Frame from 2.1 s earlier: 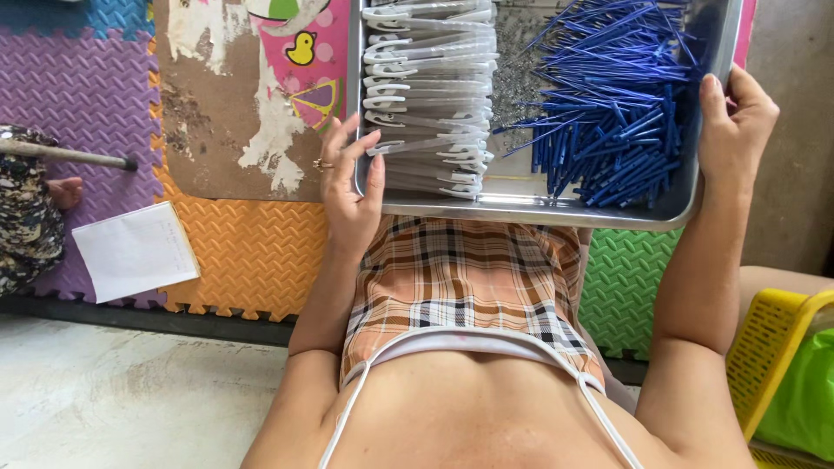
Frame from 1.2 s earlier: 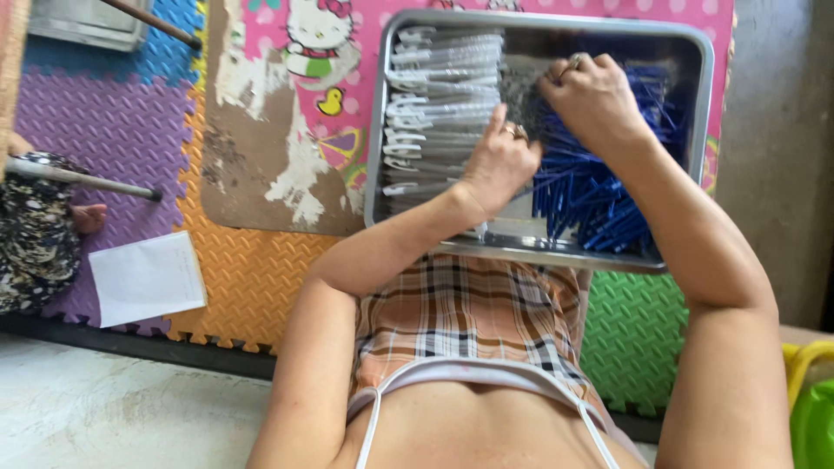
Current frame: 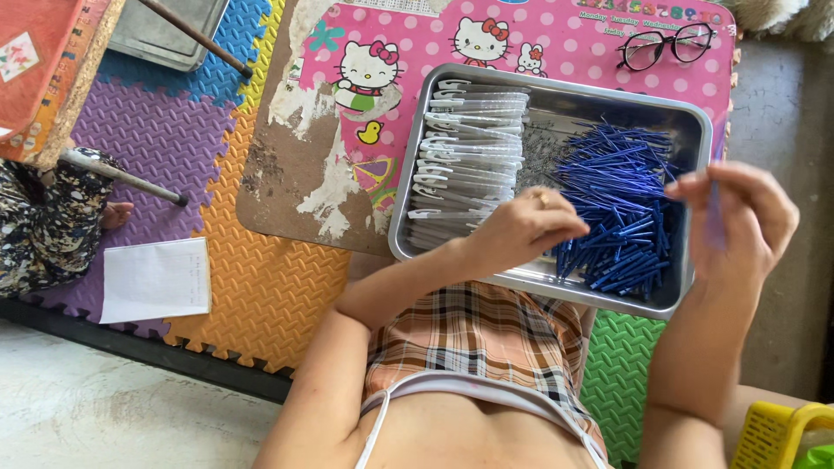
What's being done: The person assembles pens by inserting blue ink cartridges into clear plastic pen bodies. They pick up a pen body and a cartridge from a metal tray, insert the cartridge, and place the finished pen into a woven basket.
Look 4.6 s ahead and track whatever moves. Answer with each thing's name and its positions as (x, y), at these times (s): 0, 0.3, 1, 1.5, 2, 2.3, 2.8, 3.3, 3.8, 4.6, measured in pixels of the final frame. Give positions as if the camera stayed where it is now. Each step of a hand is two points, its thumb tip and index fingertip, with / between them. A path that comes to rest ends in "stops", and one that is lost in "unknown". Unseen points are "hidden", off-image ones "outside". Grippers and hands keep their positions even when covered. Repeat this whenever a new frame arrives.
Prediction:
thin blue ink cartridge: (714, 215) (672, 272) (605, 280) (591, 276) (549, 280) (609, 278) (603, 274) (581, 270) (583, 265) (556, 294)
clear pen body with white clip: hidden hidden hidden hidden hidden hidden (454, 218) (459, 232) (466, 251) (486, 290)
small metal spring: hidden (508, 268) (505, 255) (517, 262) (527, 288) (588, 282) (578, 276) (536, 260) (543, 264) hidden
left hand: (576, 240)/(584, 229) (538, 278)/(546, 271) (512, 261)/(508, 244) (523, 270)/(518, 254) (544, 294)/(547, 262) (454, 215)/(453, 204) (449, 220)/(450, 214) (463, 237)/(457, 226) (477, 261)/(465, 249) (477, 306)/(495, 287)
right hand: (726, 192)/(711, 168) (675, 287)/(660, 260) (621, 285)/(623, 278) (603, 280)/(604, 274) (564, 283)/(555, 275) (625, 279)/(619, 269) (616, 275)/(612, 267) (593, 275)/(592, 266) (592, 266)/(588, 262) (547, 291)/(536, 288)

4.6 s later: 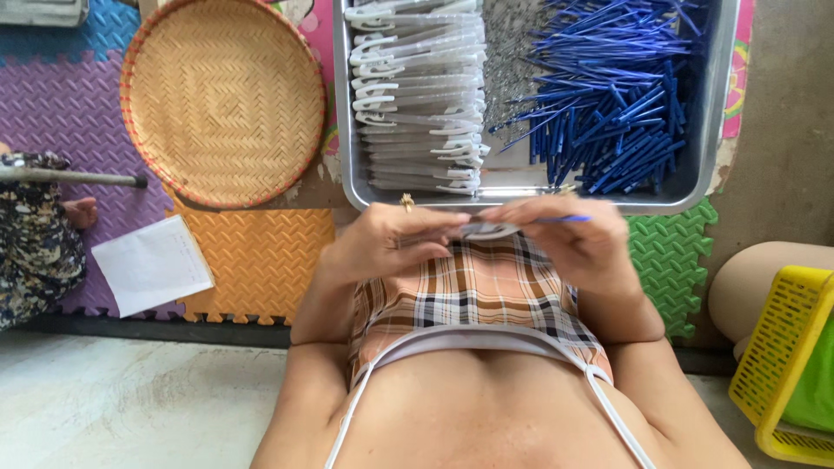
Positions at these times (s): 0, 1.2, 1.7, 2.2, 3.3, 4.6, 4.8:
clear pen body with white clip: (450, 233) (464, 162) (493, 141) (477, 163) (483, 194) (494, 178) (494, 173)
dark blue pen plunger: hidden (623, 144) (548, 169) (573, 162) (571, 125) (546, 88) (539, 91)
left hand: (445, 250)/(463, 224) (470, 192)/(475, 167) (511, 173)/(503, 139) (476, 195)/(498, 156) (474, 211)/(503, 183) (486, 203)/(525, 169) (487, 202)/(525, 168)
right hand: (521, 222)/(506, 223) (618, 168)/(614, 146) (553, 184)/(551, 152) (603, 165)/(587, 145) (573, 121)/(573, 103) (570, 97)/(558, 48) (560, 99)/(545, 63)

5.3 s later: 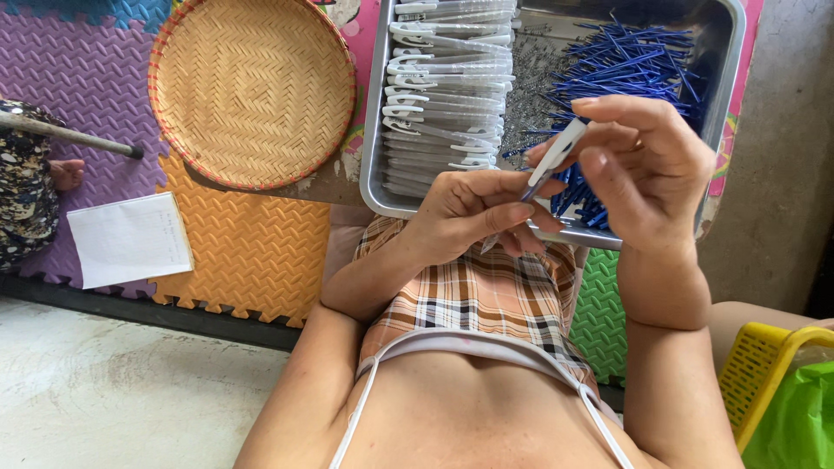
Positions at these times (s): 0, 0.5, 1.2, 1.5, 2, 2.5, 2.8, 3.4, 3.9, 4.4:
clear pen body with white clip: (533, 186) (527, 168) (500, 203) (503, 204) (315, 104) (260, 103) stops
dark blue pen plunger: (581, 121) (564, 121) (556, 179) (558, 180) (343, 47) (278, 57) (285, 56) stops
thin blue ink cartridge: hidden hidden hidden hidden hidden hidden hidden hidden (670, 65) (699, 182)
left hand: (524, 212)/(556, 182) (515, 199)/(533, 174) (501, 207)/(516, 195) (505, 217)/(522, 195) (323, 116)/(317, 88) (274, 98)/(251, 65) (483, 102)/(487, 100) (512, 126)/(524, 131) (503, 119)/(526, 124) (541, 183)/(547, 159)
right hand: (588, 152)/(585, 109) (513, 168)/(543, 79) (572, 169)/(514, 201) (507, 204)/(515, 169) (595, 176)/(621, 138) (611, 170)/(624, 145) (643, 178)/(645, 162) (644, 65)/(635, 42) (680, 68)/(686, 59) (754, 182)/(747, 177)

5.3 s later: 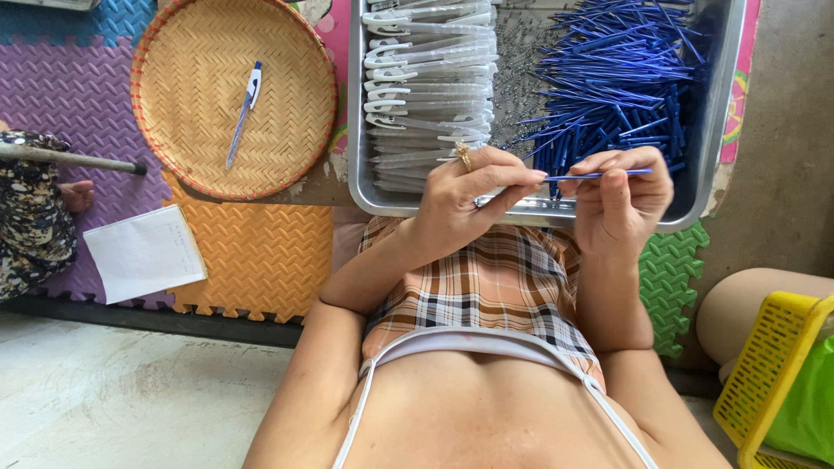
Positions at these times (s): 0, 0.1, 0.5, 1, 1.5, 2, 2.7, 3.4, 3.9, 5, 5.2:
thin blue ink cartridge: (589, 176) (580, 175) (643, 176) (615, 174) (567, 181) (529, 194) hidden hidden hidden hidden hidden
clear pen body with white clip: hidden hidden hidden (432, 155) (432, 184) (463, 209) (451, 213) (470, 182) (477, 189) (504, 210) (506, 202)
dark blue pen plunger: hidden hidden hidden hidden hidden hidden hidden (559, 182) (558, 173) (582, 147) (573, 141)
small metal spring: (537, 180) (548, 184) (625, 184) (573, 179) (512, 181) hidden hidden hidden hidden hidden hidden
left hand: (534, 186)/(541, 177) (537, 192)/(549, 184) (445, 140)/(445, 123) (432, 163)/(436, 150) (452, 184)/(457, 177) (476, 221)/(485, 204) (460, 223)/(469, 206) (475, 193)/(480, 171) (473, 193)/(482, 171) (492, 222)/(515, 187) (493, 213)/(515, 178)
right hand: (619, 172)/(617, 167) (609, 170)/(596, 169) (680, 164)/(660, 161) (651, 169)/(647, 167) (602, 179)/(604, 176) (520, 198)/(550, 170) (659, 131)/(641, 114) (552, 185)/(549, 174) (573, 177)/(564, 162) (575, 144)/(571, 138) (557, 141)/(555, 140)

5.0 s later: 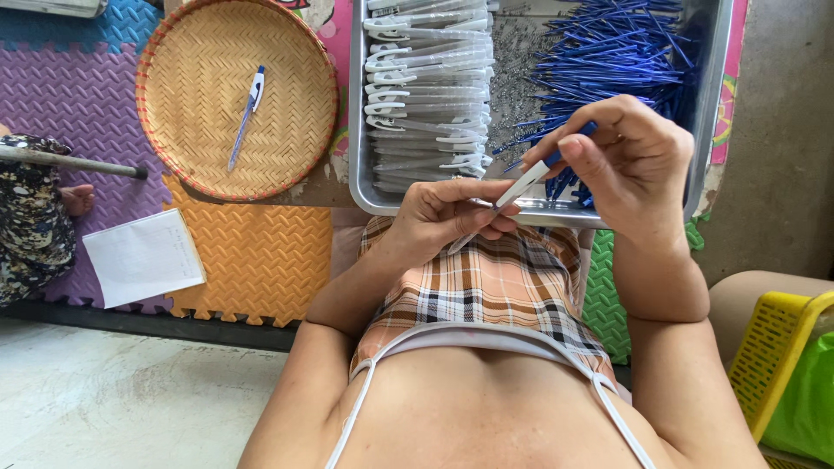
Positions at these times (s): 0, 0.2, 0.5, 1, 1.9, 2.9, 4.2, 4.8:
clear pen body with white clip: (498, 206) (500, 197) (505, 177) (507, 184) (494, 191) (511, 206) (207, 104) (210, 99)
dark blue pen plunger: (571, 143) (563, 137) (565, 101) (550, 120) (553, 165) (569, 186) (213, 52) (220, 47)
left hand: (487, 218)/(509, 185) (488, 210)/(508, 176) (489, 200)/(508, 165) (493, 210)/(512, 167) (485, 200)/(498, 176) (494, 222)/(507, 202) (238, 92)/(225, 65) (511, 99)/(532, 82)
right hand: (563, 140)/(561, 135) (546, 137)/(545, 137) (580, 124)/(576, 69) (555, 158)/(548, 108) (558, 172)/(502, 159) (502, 211)/(525, 167) (535, 205)/(523, 187) (640, 59)/(634, 45)

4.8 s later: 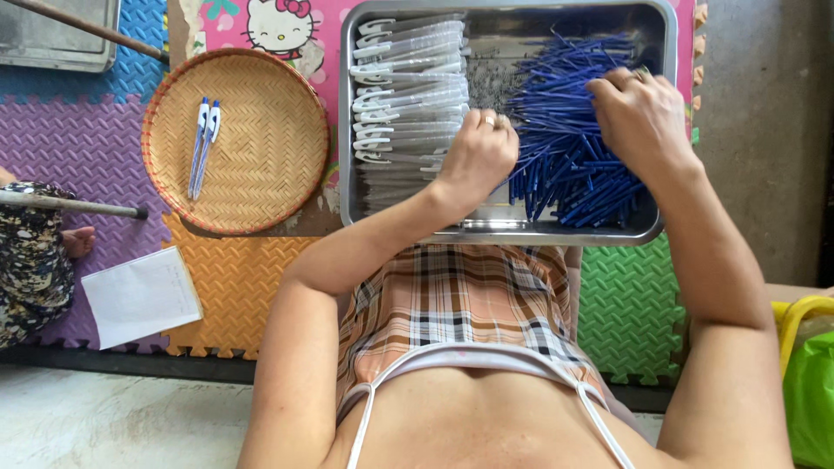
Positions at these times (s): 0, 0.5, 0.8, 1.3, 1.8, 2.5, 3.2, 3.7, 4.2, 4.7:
thin blue ink cartridge: hidden (622, 89) (646, 113) (620, 152) (616, 161) (614, 163) (618, 165) (614, 164) (615, 165) (629, 168)
left hand: (486, 135)/(504, 120) (501, 123)/(509, 132) (517, 112)/(518, 109) (494, 115)/(510, 106) (481, 140)/(495, 135) (496, 130)/(506, 131) (492, 132)/(496, 141) (487, 114)/(500, 131) (494, 119)/(509, 130) (538, 152)/(550, 141)
right hand: (598, 97)/(591, 85) (629, 92)/(628, 84) (648, 113)/(655, 111) (645, 149)/(644, 152) (641, 157)/(639, 161) (639, 158)/(636, 161) (642, 159)/(639, 163) (641, 159)/(637, 162) (639, 161)/(637, 164) (660, 168)/(656, 169)

